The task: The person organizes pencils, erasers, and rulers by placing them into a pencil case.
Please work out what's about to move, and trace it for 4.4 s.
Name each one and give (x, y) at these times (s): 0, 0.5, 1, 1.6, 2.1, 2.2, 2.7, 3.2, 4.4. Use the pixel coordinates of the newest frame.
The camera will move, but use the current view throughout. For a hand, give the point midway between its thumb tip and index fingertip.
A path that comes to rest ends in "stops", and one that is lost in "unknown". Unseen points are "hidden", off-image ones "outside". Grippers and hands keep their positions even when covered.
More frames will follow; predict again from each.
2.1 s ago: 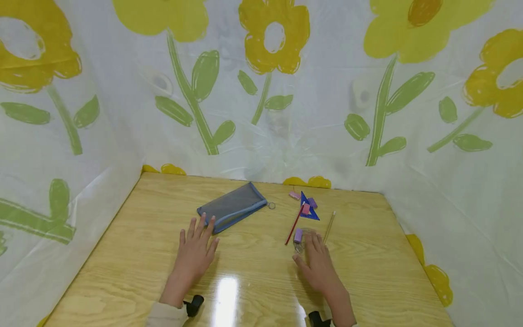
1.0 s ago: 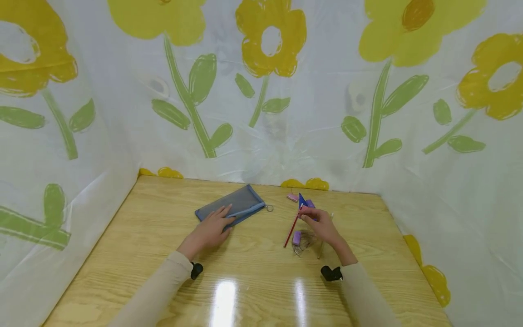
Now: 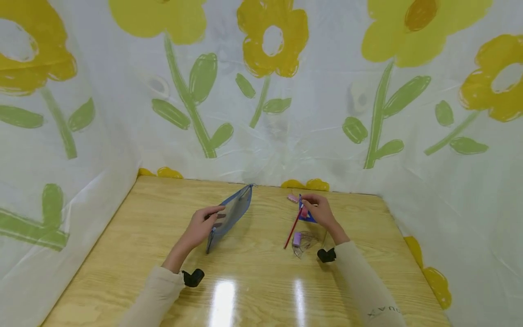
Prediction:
light pink eraser: (293, 198) (293, 198) (293, 198) (293, 198) (293, 197) (293, 198) (292, 195) (287, 195) (271, 195)
right hand: (301, 200) (301, 195) (297, 197) (293, 199) (293, 201) (293, 200) (292, 197) (288, 198) (270, 200)

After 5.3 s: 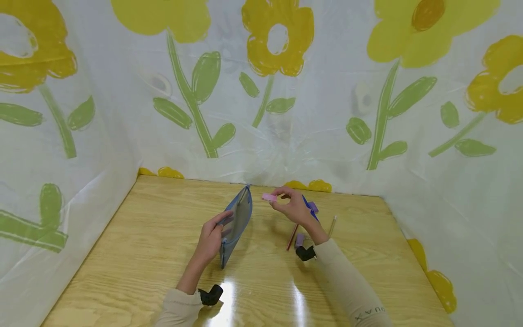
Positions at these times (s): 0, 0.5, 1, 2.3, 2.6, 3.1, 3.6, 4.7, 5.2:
light pink eraser: (269, 197) (265, 198) (264, 196) (250, 193) (250, 195) hidden hidden hidden hidden
right hand: (269, 201) (265, 202) (264, 200) (250, 195) (247, 196) (253, 195) (269, 204) (285, 222) (295, 225)

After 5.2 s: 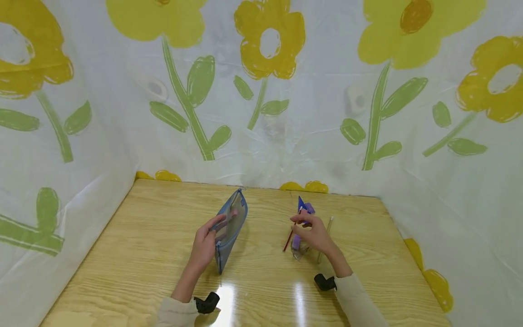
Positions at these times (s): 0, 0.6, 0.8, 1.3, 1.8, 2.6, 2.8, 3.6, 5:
right hand: (291, 226) (304, 222) (304, 223) (299, 222) (293, 222) (288, 222) (287, 224) (290, 221) (283, 222)

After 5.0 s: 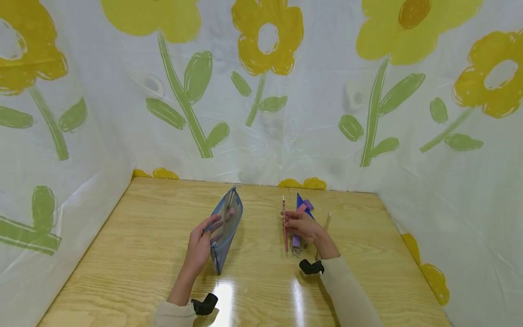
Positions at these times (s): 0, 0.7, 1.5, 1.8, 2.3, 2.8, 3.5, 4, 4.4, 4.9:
red pencil: (284, 225) (277, 226) (268, 223) (265, 222) (262, 211) (260, 198) (247, 195) (236, 207) (235, 210) (230, 214)
right hand: (282, 220) (274, 219) (263, 215) (260, 213) (260, 202) (258, 192) (245, 191) (232, 206) (230, 211) (226, 213)

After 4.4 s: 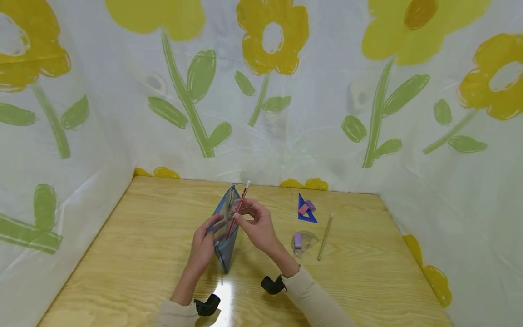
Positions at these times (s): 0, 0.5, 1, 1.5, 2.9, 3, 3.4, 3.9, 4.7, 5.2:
red pencil: (238, 210) (233, 214) (232, 220) (232, 225) (223, 221) (223, 222) (225, 221) (229, 221) (238, 221) (237, 221)
left hand: (214, 223) (215, 224) (216, 224) (217, 224) (203, 230) (203, 230) (209, 227) (215, 225) stops
right hand: (233, 211) (229, 213) (230, 214) (234, 214) (282, 218) (285, 220) (295, 225) (300, 228) (300, 233) (298, 239)

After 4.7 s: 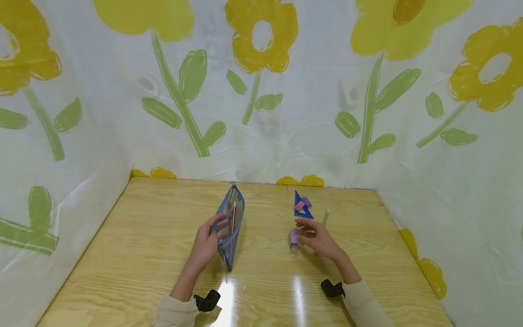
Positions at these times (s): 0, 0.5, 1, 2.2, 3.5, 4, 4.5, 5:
light purple eraser: (294, 236) (294, 236) (294, 237) (280, 227) (245, 203) (236, 206) (230, 208) (229, 228)
right hand: (295, 230) (294, 235) (293, 240) (279, 230) (243, 206) (234, 209) (229, 211) (232, 204)

